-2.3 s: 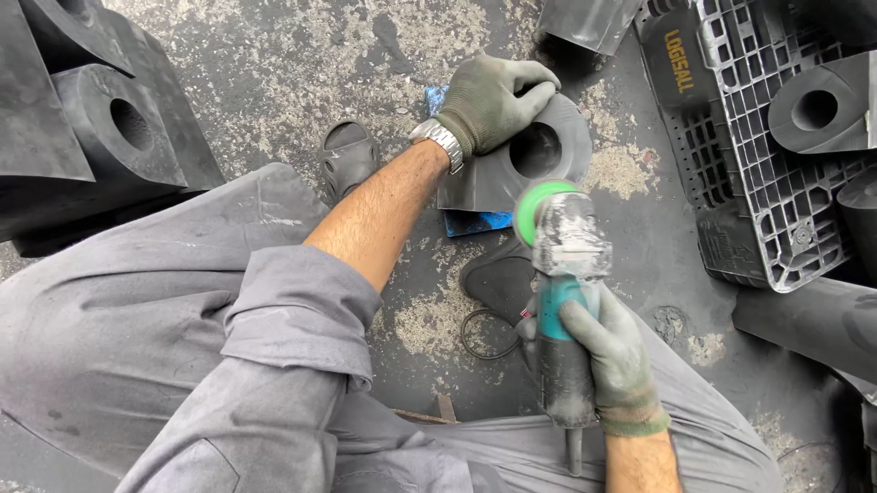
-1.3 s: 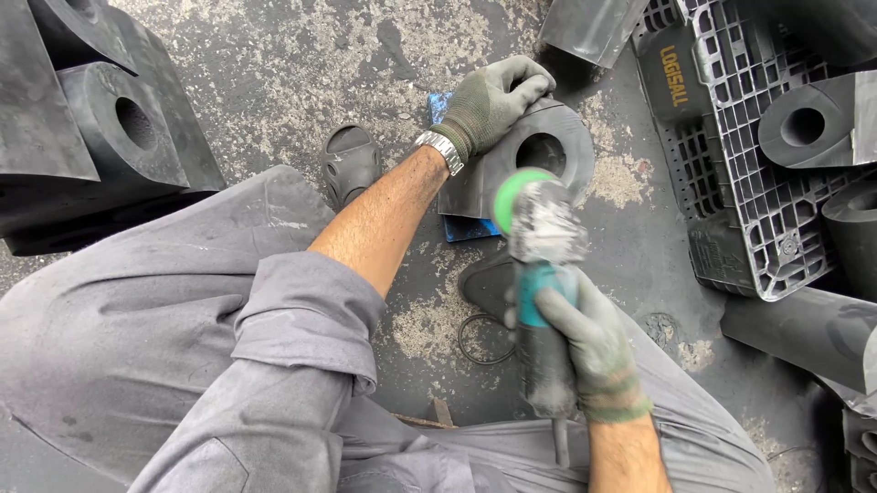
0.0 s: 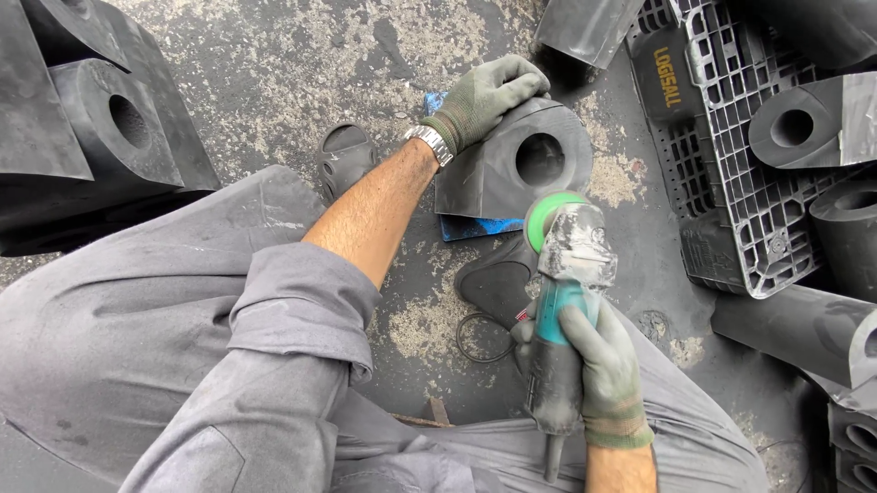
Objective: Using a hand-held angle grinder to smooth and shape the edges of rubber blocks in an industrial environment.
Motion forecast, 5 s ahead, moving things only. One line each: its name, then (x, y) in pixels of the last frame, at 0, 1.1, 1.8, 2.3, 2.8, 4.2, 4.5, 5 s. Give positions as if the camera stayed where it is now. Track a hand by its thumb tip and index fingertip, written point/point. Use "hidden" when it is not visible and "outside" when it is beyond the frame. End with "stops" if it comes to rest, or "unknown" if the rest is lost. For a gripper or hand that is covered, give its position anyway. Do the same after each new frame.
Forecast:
angle grinder with green disc: (567, 301) (518, 265) (610, 288) (572, 293) (584, 302) (599, 295) (575, 290) (598, 289)
left hand: (535, 81)/(539, 87) (520, 69)/(533, 86) (554, 127)/(537, 91) (550, 119)/(541, 98) (549, 118)/(540, 100) stops
right hand: (568, 305)/(544, 298) (520, 266)/(504, 254) (627, 280)/(599, 280) (577, 288)/(558, 279) (596, 297)/(569, 288) (612, 283)/(585, 285) (582, 281)/(561, 280) (607, 274)/(580, 270)

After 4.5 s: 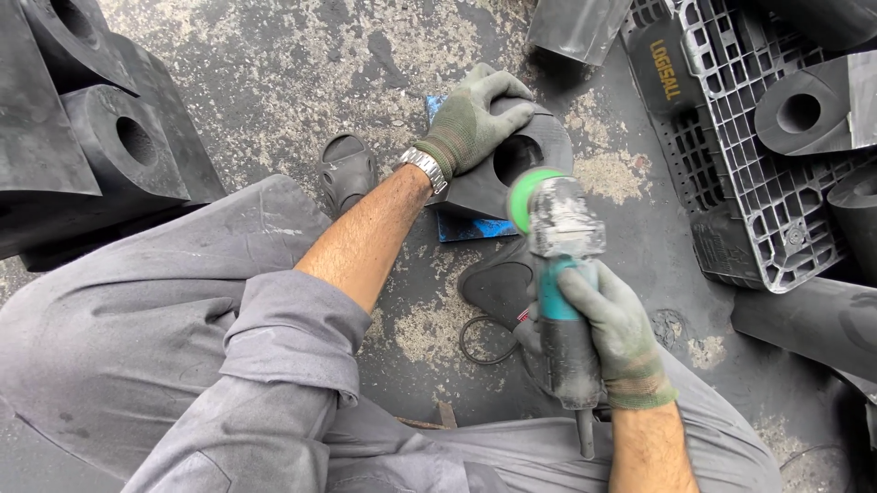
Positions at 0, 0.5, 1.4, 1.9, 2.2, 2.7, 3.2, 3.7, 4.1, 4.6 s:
angle grinder with green disc: (565, 282) (588, 280) (561, 274) (586, 279) (653, 278) (620, 282) (579, 279) (588, 286) (583, 294) (594, 293)
left hand: (529, 114)/(523, 99) (527, 113)/(521, 101) (512, 86)/(513, 90) (517, 90)/(514, 91) (530, 155)/(475, 76) (515, 161)/(544, 88) (528, 161)/(536, 88) (533, 107)/(535, 94) stops
right hand: (569, 273)/(552, 274) (593, 264)/(570, 263) (568, 262)/(546, 262) (600, 267)/(573, 262) (683, 269)/(639, 259) (632, 263)/(609, 268) (582, 264)/(561, 267) (589, 271)/(570, 264) (584, 279)/(568, 277) (596, 278)/(579, 270)

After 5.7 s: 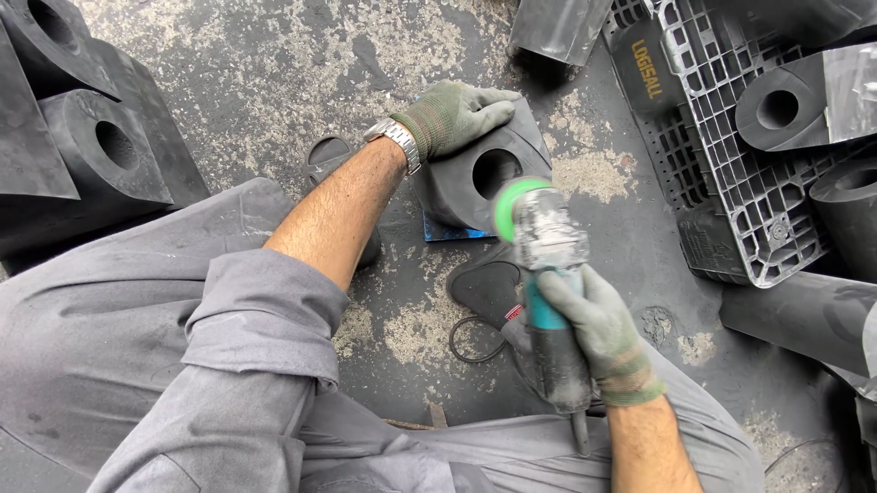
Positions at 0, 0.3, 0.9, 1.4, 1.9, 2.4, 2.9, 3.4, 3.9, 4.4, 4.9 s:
angle grinder with green disc: (551, 293) (572, 290) (603, 291) (594, 294) (557, 304) (552, 302) (540, 311) (525, 295) (503, 279) (635, 309) (627, 337)
black rubber block with hole: (489, 168) (484, 168) (485, 167) (505, 170) (483, 179) (480, 179) (483, 178) (480, 177) (475, 169) (512, 201) (529, 221)
left hand: (512, 111)/(515, 96) (511, 110)/(516, 98) (517, 105)/(515, 103) (483, 163)/(464, 110) (478, 159)/(502, 121) (478, 161)/(502, 120) (479, 162)/(505, 118) (490, 109)/(510, 93) (481, 94)/(501, 100) (517, 159)/(502, 103) (501, 313)/(528, 256)
right hand: (547, 278)/(536, 272) (574, 271)/(559, 271) (623, 271)/(593, 271) (609, 281)/(586, 283) (552, 294)/(544, 286) (546, 296)/(543, 288) (531, 308)/(528, 295) (514, 290)/(508, 278) (491, 274)/(487, 263) (668, 300)/(633, 285) (654, 325)/(619, 310)

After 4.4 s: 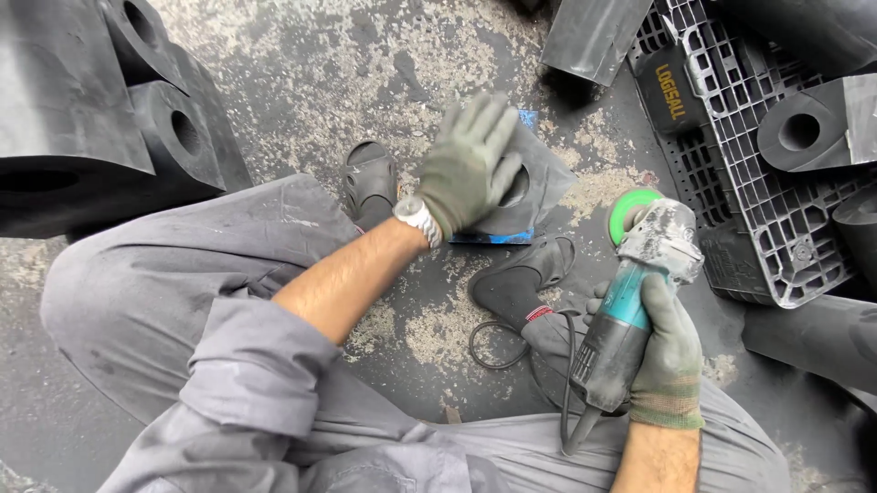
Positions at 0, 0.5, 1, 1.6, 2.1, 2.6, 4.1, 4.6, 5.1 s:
angle grinder with green disc: (630, 290) (622, 314) (621, 316) (623, 314) (627, 316) (623, 313) (580, 305) (572, 303) (565, 303)
black rubber block with hole: (513, 183) (525, 197) (525, 197) (525, 197) (525, 197) (525, 197) (503, 186) stops
left hand: (520, 154)/(507, 107) (506, 295)/(530, 239) (493, 297)/(505, 248) (584, 243)/(597, 193) (432, 135)/(429, 106) (458, 257)/(455, 199) (520, 138)/(510, 139) (525, 134)/(518, 138) (524, 133)/(520, 137)
right hand: (659, 278)/(629, 270) (645, 298)/(615, 291) (641, 302)/(608, 297) (647, 301)/(612, 294) (656, 301)/(617, 294) (652, 297)/(615, 293) (587, 301)/(570, 294) (579, 301)/(562, 293) (570, 301)/(554, 295)

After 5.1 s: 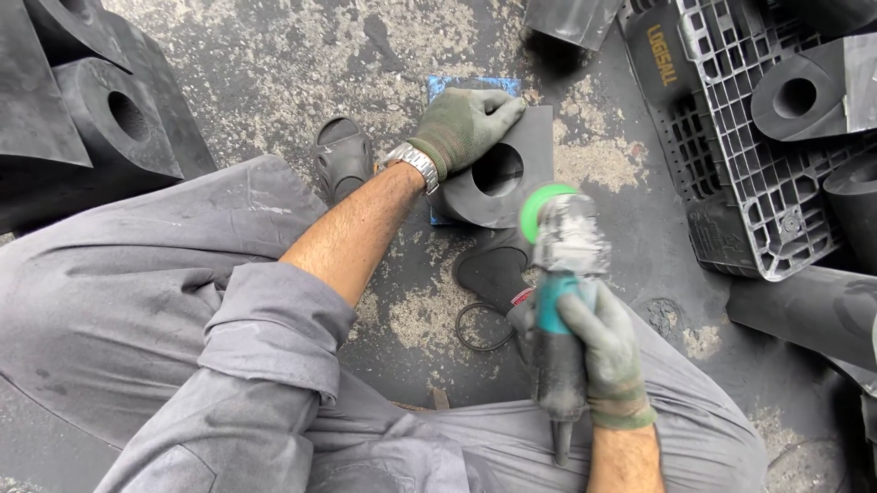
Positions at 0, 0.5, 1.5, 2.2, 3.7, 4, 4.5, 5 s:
angle grinder with green disc: (563, 297) (538, 305) (532, 300) (542, 305) (541, 314) (488, 251) (606, 302) (598, 305)
left hand: (520, 104)/(515, 108) (519, 106)/(514, 107) (516, 107)/(513, 107) (512, 110)/(514, 109) (516, 119)/(522, 113) (515, 110)/(523, 107) (518, 101)/(516, 104) (539, 127)/(532, 109)
right hand: (569, 297)/(551, 287) (536, 306)/(528, 290) (533, 302)/(520, 289) (541, 304)/(528, 286) (545, 309)/(528, 303) (485, 249)/(476, 244) (627, 302)/(607, 284) (617, 303)/(589, 291)

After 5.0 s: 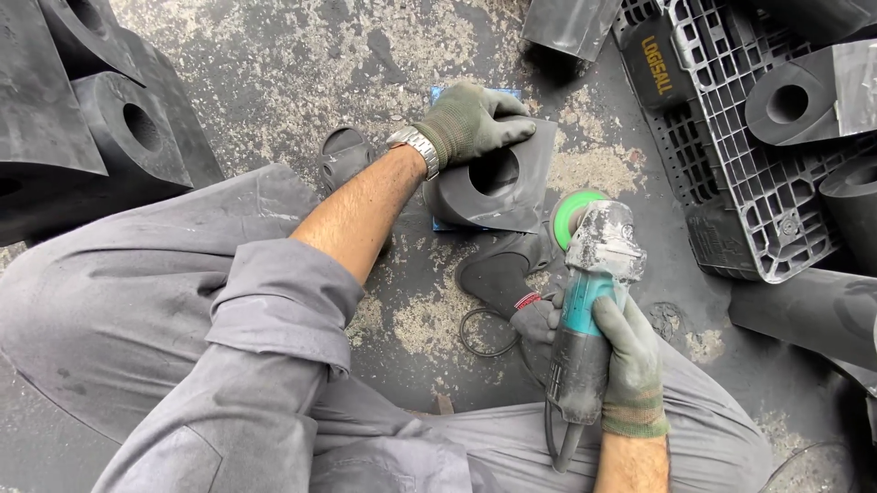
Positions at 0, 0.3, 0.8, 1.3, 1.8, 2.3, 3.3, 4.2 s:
angle grinder with green disc: (588, 301) (568, 315) (555, 291) (568, 306) (581, 308) (531, 301) (558, 303) (563, 302)
right hand: (606, 298)/(580, 288) (581, 312)/(553, 303) (565, 289)/(544, 282) (583, 306)/(558, 292) (583, 307)/(570, 300) (523, 300)/(520, 287) (554, 297)/(544, 293) (561, 296)/(545, 296)

